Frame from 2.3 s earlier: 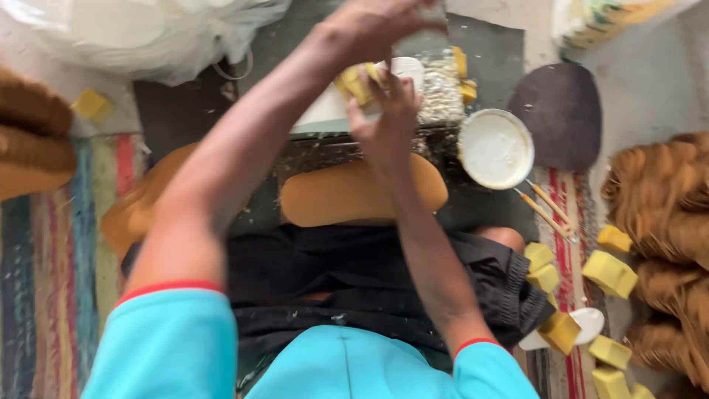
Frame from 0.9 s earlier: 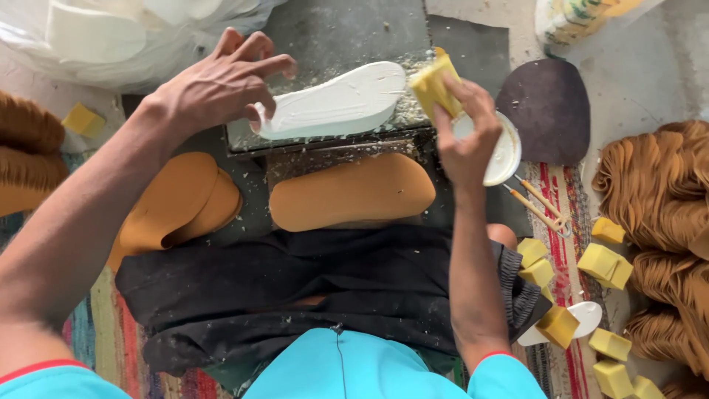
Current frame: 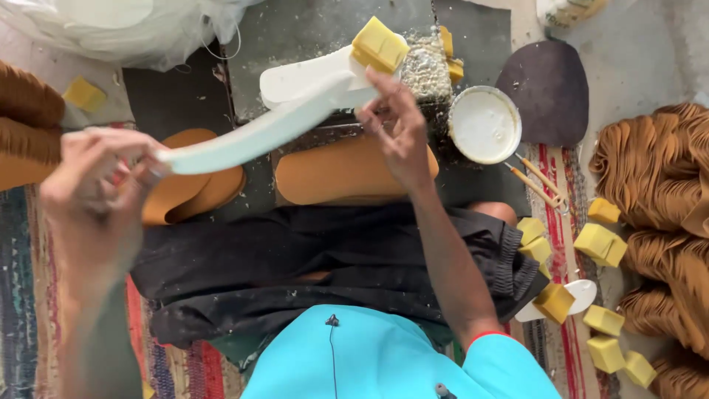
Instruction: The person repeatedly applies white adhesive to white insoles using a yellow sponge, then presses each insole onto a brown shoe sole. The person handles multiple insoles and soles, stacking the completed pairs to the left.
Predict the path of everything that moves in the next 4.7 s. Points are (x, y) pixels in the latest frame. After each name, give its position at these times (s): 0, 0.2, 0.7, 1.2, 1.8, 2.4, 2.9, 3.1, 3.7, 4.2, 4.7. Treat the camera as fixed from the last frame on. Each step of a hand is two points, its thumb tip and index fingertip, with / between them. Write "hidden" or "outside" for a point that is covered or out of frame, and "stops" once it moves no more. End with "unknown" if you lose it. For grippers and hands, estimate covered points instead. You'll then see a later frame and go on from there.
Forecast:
white insole: (266, 132) (297, 183) (354, 173) (354, 168) (353, 166) (358, 169) (350, 160) (350, 160) (350, 160) hidden hidden
brown shoe sole: (175, 177) (175, 177) (175, 177) (175, 177) (175, 177) (175, 177) (175, 177) (168, 170) (322, 221) (353, 150) (349, 146)
left hand: (164, 158)/(159, 151) (208, 195)/(205, 191) (288, 176)/(263, 151) (292, 176)/(269, 162) (296, 177)/(275, 163) (309, 186)/(325, 148) (166, 174)/(136, 170) (158, 175)/(143, 169) (267, 253)/(276, 214) (287, 167)/(281, 153) (278, 164)/(266, 149)
right hand: (364, 116)/(373, 78) (378, 176)/(380, 158) (415, 168)/(425, 156) (411, 166)/(433, 161) (384, 183)/(381, 157) (388, 198)/(383, 163) (344, 301)/(334, 290) (361, 276)/(357, 263) (378, 211)/(378, 197) (412, 155)/(415, 148) (415, 149)/(438, 145)

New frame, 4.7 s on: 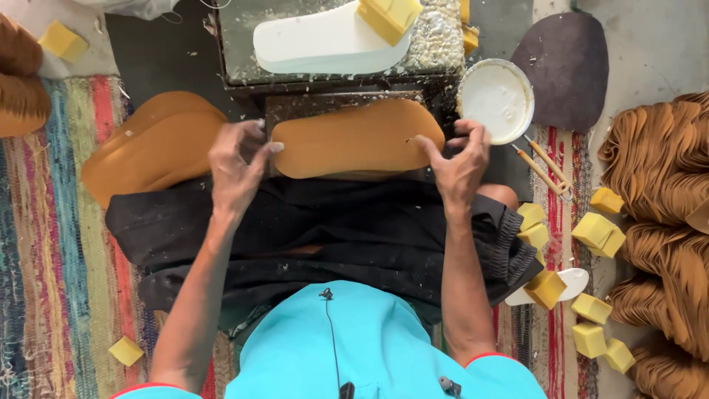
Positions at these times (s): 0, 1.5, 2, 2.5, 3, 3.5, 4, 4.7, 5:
yellow sponge: (389, 17) (489, 107) (374, 5) (305, 11) (362, 7) (358, 54) (468, 5) (390, 24) (390, 24)
white insole: (329, 39) (329, 39) (329, 39) (329, 39) (329, 39) (329, 39) (329, 39) (252, 120) (297, 181)
left hand: (276, 144)/(264, 126) (257, 71)/(270, 59) (255, 68)/(272, 58) (272, 106)/(273, 59) outside (272, 61)/(285, 26) (260, 77)/(266, 61) (140, 153)/(131, 140) (215, 194)/(211, 187)
right hand: (425, 134)/(450, 132) (499, 123)/(505, 107) (389, 72)/(395, 28) (342, 44)/(327, 9) (354, 34)/(355, 5) (344, 96)/(340, 57) (455, 36)/(465, 4) (388, 86)/(398, 38) (376, 176)/(378, 153)

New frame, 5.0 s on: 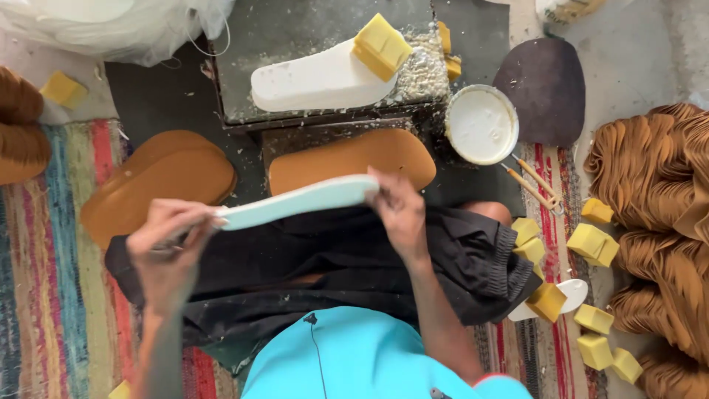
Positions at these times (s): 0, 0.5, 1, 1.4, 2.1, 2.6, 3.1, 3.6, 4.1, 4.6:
yellow sponge: (382, 47) (382, 47) (382, 47) (382, 47) (382, 47) (382, 47) (382, 47) (382, 47) (416, 45) (488, 116)
white insole: (297, 202) (349, 173) (347, 167) (347, 168) (347, 172) (347, 172) hidden hidden hidden hidden
brown shoe sole: (157, 180) (157, 180) (157, 180) (157, 180) (157, 180) (234, 219) (358, 180) (345, 170) stops
left hand: (219, 219)/(215, 213) (284, 182)/(261, 157) (288, 179)/(267, 161) (290, 180)/(267, 158) (181, 148)/(177, 134) (229, 210)/(220, 200) (291, 203)/(288, 180) (275, 184)/(263, 170) (266, 111)/(258, 93) (258, 119)/(259, 90)
right hand: (372, 193)/(372, 171) (413, 165)/(428, 148) (401, 182)/(400, 170) (369, 185)/(369, 159) (400, 183)/(405, 173) (330, 234)/(360, 189) (414, 175)/(416, 169) (400, 168)/(417, 159) (419, 72)/(435, 49) (477, 130)/(491, 117)

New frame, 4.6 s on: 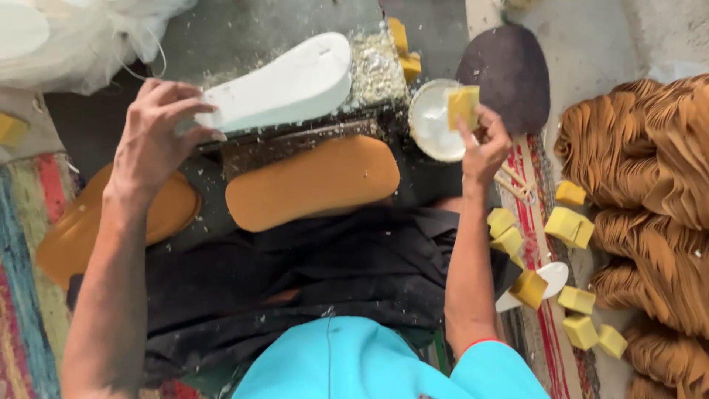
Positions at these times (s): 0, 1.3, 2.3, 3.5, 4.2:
yellow sponge: (463, 107) (269, 88) (392, 44) (333, 75) (333, 75)
white insole: (279, 86) (279, 86) (279, 86) (321, 181) (323, 182)
left hand: (216, 137)/(212, 106) (312, 47)/outside (191, 98)/(195, 89) (252, 203)/(224, 184) (263, 202)/(237, 186)
right hand: (454, 122)/(467, 108) (261, 98)/(268, 70) (390, 66)/(410, 38) (385, 173)/(400, 151) (349, 204)/(342, 176)

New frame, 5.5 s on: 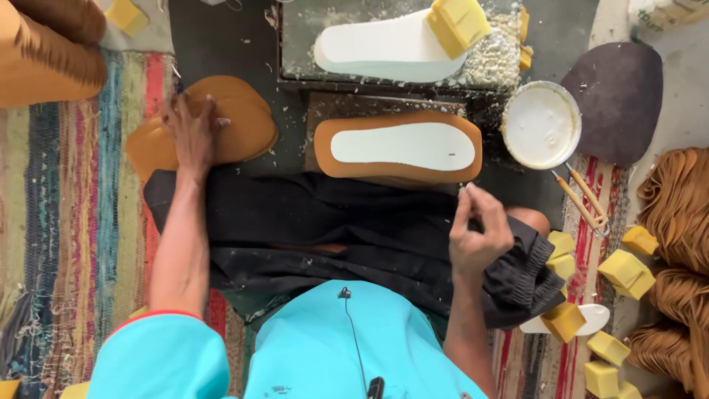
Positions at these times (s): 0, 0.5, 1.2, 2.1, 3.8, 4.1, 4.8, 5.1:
yellow sponge: (458, 24) (458, 24) (458, 24) (458, 24) outside (407, 29) (447, 55) (527, 17)
white insole: (388, 44) (388, 44) (388, 44) (388, 44) (388, 44) (388, 44) (388, 44) (388, 13)
brown shoe sole: (205, 130) (311, 212) (408, 142) (416, 150) stops
left hand: (220, 116)/(209, 98) (290, 211)/(301, 183) (331, 140)/(326, 119) (328, 75)/(331, 49) (320, 65)/(325, 56) unknown
right hand: (464, 191)/(471, 186) (344, 226)/(360, 188) (462, 155)/(467, 151) (463, 50)/(506, 25) (470, 20)/(482, 8) (384, 57)/(394, 31) (438, 90)/(445, 56) (505, 49)/(532, 25)

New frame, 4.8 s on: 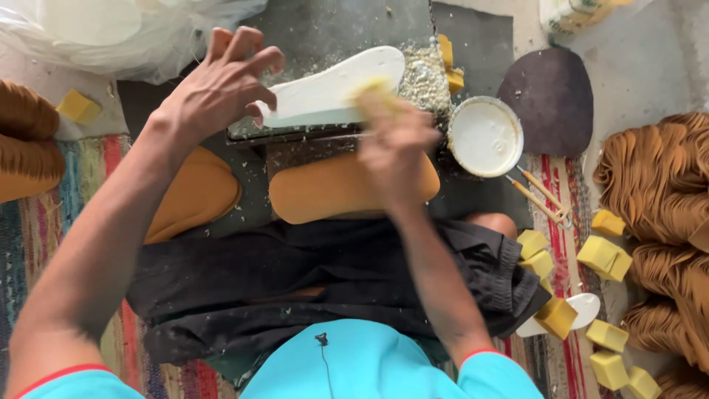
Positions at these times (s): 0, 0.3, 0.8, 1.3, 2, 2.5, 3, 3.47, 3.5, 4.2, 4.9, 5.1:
yellow sponge: (373, 98) (439, 53) (374, 85) stops
white insole: (329, 89) (309, 73) (272, 172) (359, 173) (353, 182) (353, 183) (354, 187) (361, 189) (358, 190) (357, 190) hidden hidden
brown shoe sole: (194, 194) (194, 194) (194, 194) (194, 194) (194, 194) (194, 194) (194, 194) (194, 194) (194, 194) (164, 188) (355, 183) (353, 182)
left hand: (266, 122)/(274, 109) (218, 63)/(229, 62) (176, 189)/(170, 178) (291, 190)/(270, 167) (289, 191)/(267, 176) (291, 192)/(269, 176) (292, 196)/(272, 180) (301, 208)/(319, 183) (293, 202)/(306, 179) (154, 195)/(158, 176) (290, 190)/(284, 171) (283, 193)/(275, 176)
right hand: (377, 127)/(375, 97) (431, 81)/(449, 57) (371, 149)/(372, 123) (421, 175)/(434, 159) (412, 178)/(430, 168) (385, 201)/(389, 178) (384, 204)/(390, 181) (389, 206)/(396, 183) (391, 205)/(398, 184) (372, 245)/(387, 229) (419, 177)/(425, 170) (413, 178)/(421, 174)

